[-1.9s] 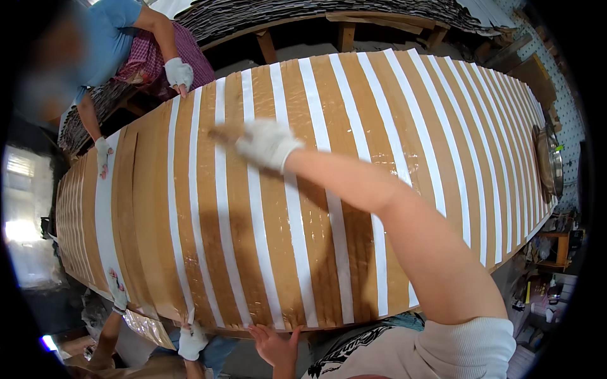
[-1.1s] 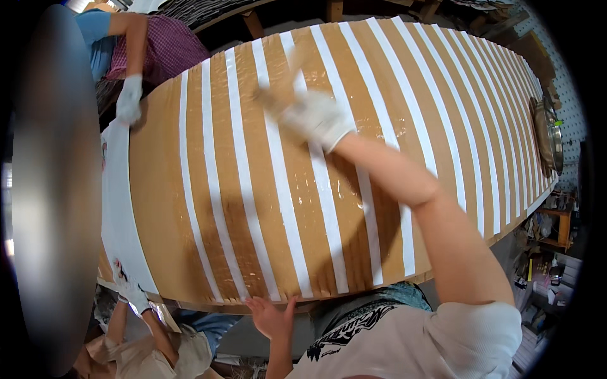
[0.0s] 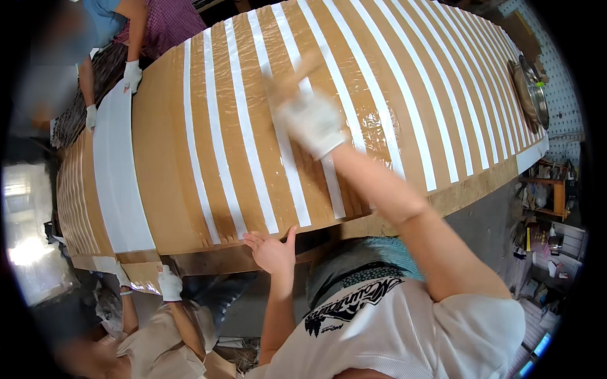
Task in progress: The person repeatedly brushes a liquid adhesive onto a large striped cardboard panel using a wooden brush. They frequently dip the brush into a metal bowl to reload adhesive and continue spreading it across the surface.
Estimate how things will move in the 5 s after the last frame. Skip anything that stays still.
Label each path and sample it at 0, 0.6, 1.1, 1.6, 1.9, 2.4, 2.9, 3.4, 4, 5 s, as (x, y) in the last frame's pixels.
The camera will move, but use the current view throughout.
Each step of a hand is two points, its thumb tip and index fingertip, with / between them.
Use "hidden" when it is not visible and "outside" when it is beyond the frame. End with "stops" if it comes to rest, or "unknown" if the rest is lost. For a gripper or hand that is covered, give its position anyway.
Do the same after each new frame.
wide wooden brush: (285, 87) (361, 111) (396, 147) (254, 147) (416, 83) (475, 117) (487, 125) (523, 120) (532, 101) (511, 81)
left hand: (294, 228)/(252, 233) (275, 248)/(256, 230) (268, 254)/(253, 234) (257, 250)/(248, 230) (251, 253)/(239, 235) (352, 235)/(345, 223) (405, 218)/(403, 207) (447, 188)/(444, 179) (444, 186)/(446, 171) (451, 201)/(454, 182)
right hand: (290, 113)/(296, 112) (355, 119)/(365, 119) (391, 155)/(403, 159) (267, 164)/(271, 157) (415, 93)/(417, 95) (473, 125)/(473, 125) (486, 132)/(485, 130) (528, 121)/(521, 119) (535, 105)/(534, 108) (517, 85)/(512, 82)

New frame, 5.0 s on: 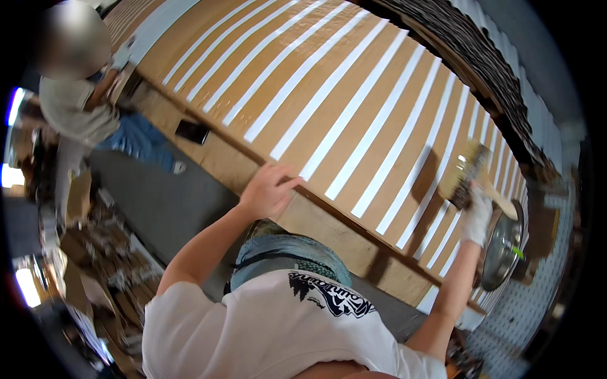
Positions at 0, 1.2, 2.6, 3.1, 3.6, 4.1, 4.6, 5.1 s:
wide wooden brush: (469, 175) (371, 19) (281, 145) (293, 159) (387, 44) (374, 53) (344, 142) (326, 161)
left hand: (286, 196)/(300, 178) (221, 197)/(245, 177) (235, 141)/(226, 133) (252, 154)/(227, 139) (247, 167)/(214, 137) (243, 165)/(215, 134) (252, 155)/(221, 136) (253, 154)/(227, 143)
right hand: (475, 183)/(471, 179) (371, 27)/(382, 27) (301, 153)/(294, 139) (309, 160)/(312, 150) (393, 53)/(401, 49) (379, 63)/(380, 55) (356, 157)/(364, 159) (339, 178)/(348, 177)

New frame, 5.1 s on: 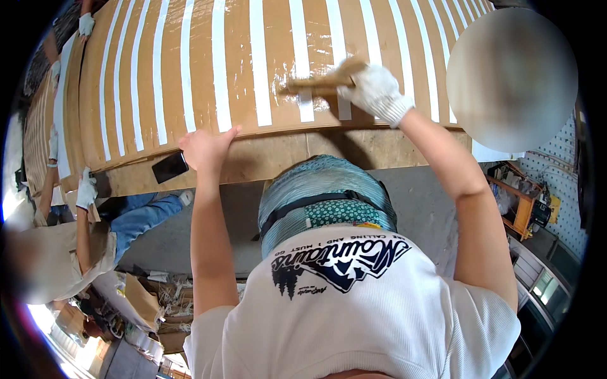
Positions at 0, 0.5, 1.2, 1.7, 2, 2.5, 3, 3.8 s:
wide wooden brush: (318, 84) (289, 93) outside outside outside (352, 77) (354, 111) outside
left hand: (241, 132)/(207, 144) (239, 131)/(203, 140) (240, 138)/(191, 140) (242, 157)/(191, 157) (235, 149)/(190, 147) (235, 136)/(194, 142) (236, 133)/(190, 139) (241, 143)/(190, 147)
right hand: (343, 92)/(350, 85) (312, 100)/(300, 85) (331, 4)/outside outside outside (373, 84)/(378, 79) (376, 113)/(377, 101) outside

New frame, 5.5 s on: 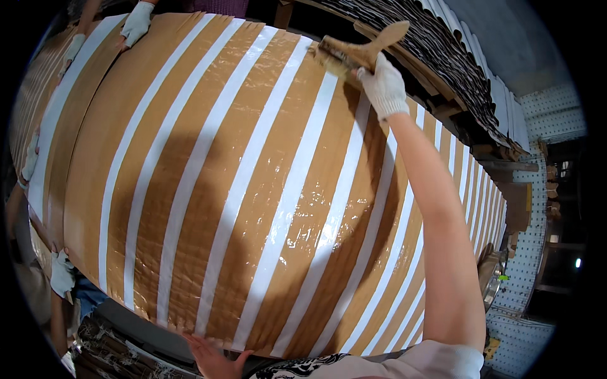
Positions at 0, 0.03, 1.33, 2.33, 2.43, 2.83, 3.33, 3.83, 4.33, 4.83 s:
wide wooden brush: (349, 53) (350, 49) (262, 84) (309, 174) (386, 202) (404, 223) (411, 294) (229, 294) (366, 320) (327, 326)
left hand: (245, 350)/(210, 337) (245, 350)/(211, 338) (243, 343)/(188, 323) (244, 339)/(188, 319) (242, 340)/(186, 321) (242, 335)/(189, 317) (213, 340)/(197, 323) (196, 334)/(191, 315) (183, 346)/(186, 334) (178, 331)/(180, 318)
right hand: (361, 65)/(373, 58) (360, 64)/(374, 58) (256, 96)/(266, 86) (295, 205)/(303, 173) (370, 217)/(371, 201) (381, 240)/(387, 234) (411, 300)/(414, 292) (228, 314)/(229, 300) (347, 329)/(357, 320) (308, 340)/(309, 330)

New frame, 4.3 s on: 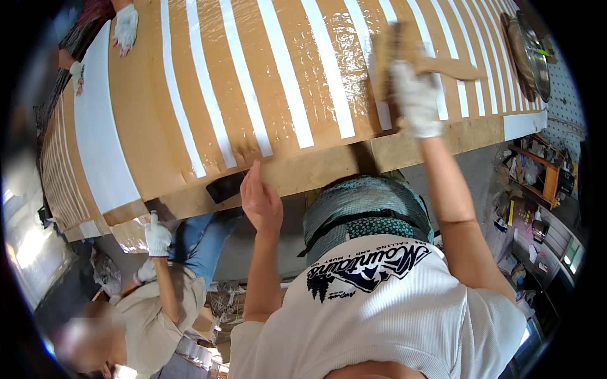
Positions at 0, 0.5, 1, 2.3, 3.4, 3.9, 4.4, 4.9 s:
wide wooden brush: (403, 59) (371, 78) (498, 140) (540, 169) (551, 71) (555, 68) (537, 67) (543, 58)
left hand: (264, 186)/(256, 162) (257, 180)/(251, 160) (308, 173)/(299, 152) (512, 47)/(502, 45) (504, 44)/(504, 44) (528, 66)/(521, 62) (509, 168)/(511, 173) (468, 244)/(472, 249)
right hand: (394, 76)/(398, 65) (366, 103)/(360, 91) (504, 141)/(500, 137) (545, 174)/(540, 164) (557, 73)/(549, 65) unknown

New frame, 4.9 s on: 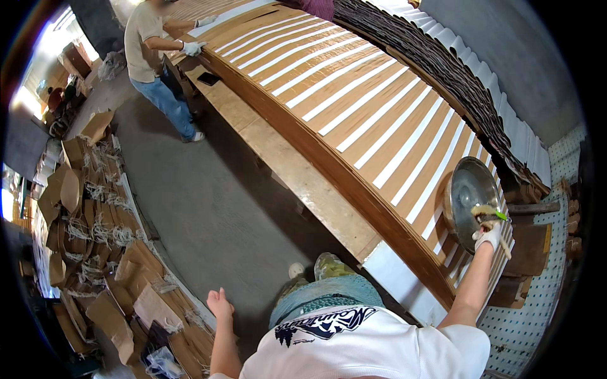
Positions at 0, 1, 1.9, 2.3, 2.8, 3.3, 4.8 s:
wide wooden brush: (487, 218) (342, 87) (385, 58) (369, 59) (323, 88) (314, 97) (405, 69)
left hand: (221, 288)/(218, 298) (268, 136)/(274, 121) (267, 129)/(279, 126) (267, 128)/(282, 124) (266, 125)/(285, 120) (265, 104)/(267, 95) (269, 128)/(252, 102)
right hand: (499, 221)/(491, 222) (343, 86)/(353, 92) (385, 61)/(394, 60) (374, 61)/(375, 61) (330, 90)/(331, 87) (322, 101)/(321, 102) (411, 75)/(414, 75)

